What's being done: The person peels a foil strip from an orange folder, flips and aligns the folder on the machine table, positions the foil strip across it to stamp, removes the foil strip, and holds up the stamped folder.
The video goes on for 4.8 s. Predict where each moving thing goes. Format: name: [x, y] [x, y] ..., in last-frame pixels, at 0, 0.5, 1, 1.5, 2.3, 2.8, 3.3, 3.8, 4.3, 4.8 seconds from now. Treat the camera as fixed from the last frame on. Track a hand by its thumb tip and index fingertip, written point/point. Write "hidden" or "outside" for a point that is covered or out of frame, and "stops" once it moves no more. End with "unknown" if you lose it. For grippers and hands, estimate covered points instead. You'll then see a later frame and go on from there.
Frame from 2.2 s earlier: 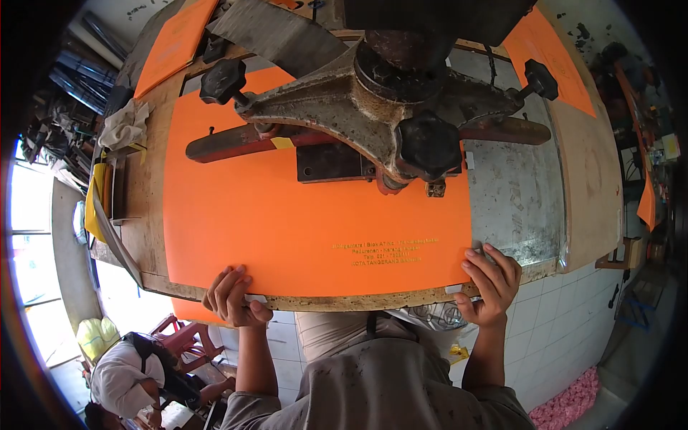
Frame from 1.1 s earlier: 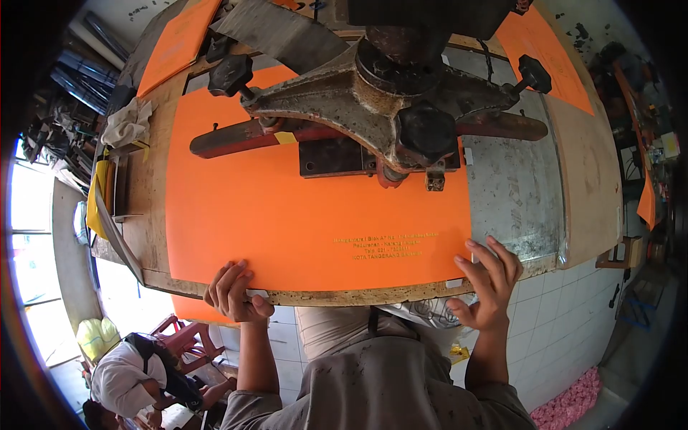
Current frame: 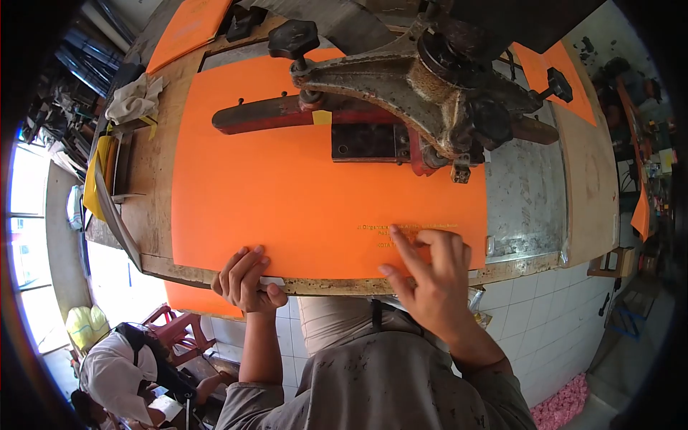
right hand: [387, 269]/[398, 229] [466, 257]/[476, 229] [481, 262]/[488, 227] [483, 261]/[488, 226] [485, 262]/[489, 230] [484, 262]/[488, 230] [483, 266]/[489, 233] [483, 264]/[488, 232] [484, 265]/[491, 233] [485, 269]/[493, 238]

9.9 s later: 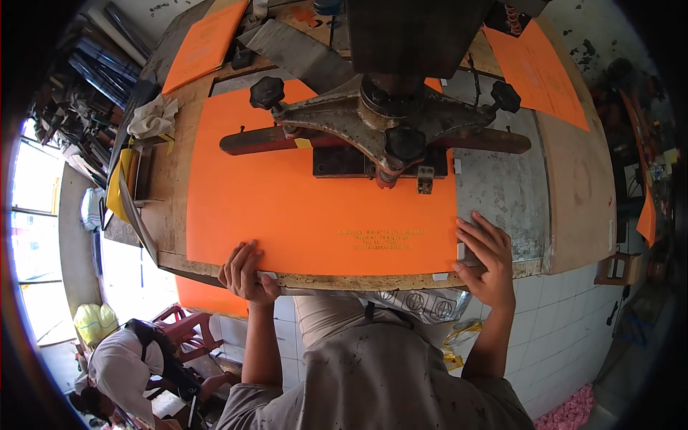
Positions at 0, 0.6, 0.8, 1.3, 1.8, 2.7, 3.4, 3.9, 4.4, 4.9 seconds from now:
left hand: [265, 271]/[258, 252] [260, 273]/[252, 252] [260, 272]/[251, 252] [258, 272]/[249, 251] [256, 276]/[247, 253] outside outside outside outside [271, 278]/[255, 249]
right hand: [456, 263]/[460, 233] [501, 255]/[496, 250] [507, 261]/[499, 256] [509, 264]/[500, 262] [499, 250]/[499, 248] [480, 272]/[487, 257] [481, 278]/[487, 256] [479, 277]/[485, 256] [477, 274]/[483, 255] [430, 290]/[437, 269]

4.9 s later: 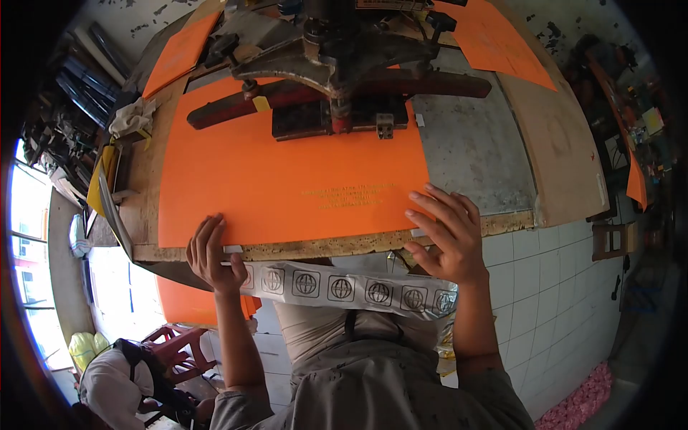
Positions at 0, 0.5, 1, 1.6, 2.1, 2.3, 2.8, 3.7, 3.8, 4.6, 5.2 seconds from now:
right hand: [408, 242]/[412, 216] [443, 205]/[440, 183] [436, 211]/[430, 179] [433, 210]/[427, 180] [434, 210]/[427, 179] [436, 212]/[428, 178] [436, 210]/[428, 177] [436, 209]/[428, 178] [436, 209]/[428, 178] [445, 201]/[441, 172] [434, 204]/[432, 176]

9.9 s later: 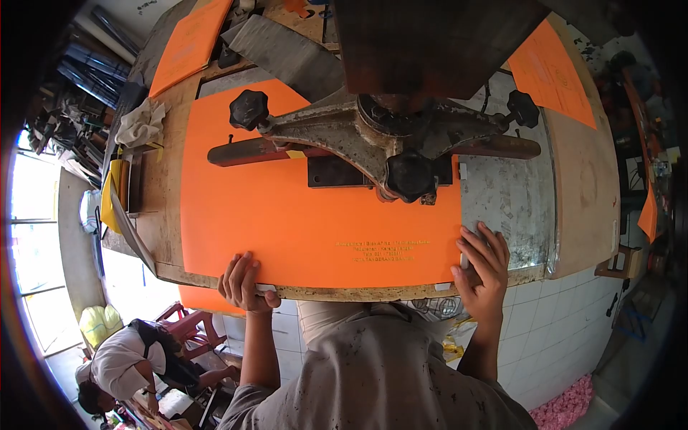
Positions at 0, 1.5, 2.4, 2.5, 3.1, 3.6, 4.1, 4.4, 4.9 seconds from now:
gold and silver foil strip: [435, 307] [305, 300] [304, 312] [306, 312] [331, 349] [347, 193] [345, 243] [345, 227] [359, 174]
left hand: [267, 288]/[254, 262] [247, 295]/[244, 283] [239, 312]/[225, 302] [239, 313]/[223, 304] [247, 381]/[197, 364] [254, 305]/[240, 290] [181, 232]/[167, 206] [197, 226]/[186, 198] [203, 201]/[196, 174]
right hand: [457, 266]/[460, 245] [393, 346]/[397, 322] [423, 344]/[418, 333] [430, 344]/[424, 333] [528, 356]/[527, 350] [559, 317]/[557, 312] [568, 297]/[566, 295] [583, 270]/[585, 270] [587, 184]/[590, 182]

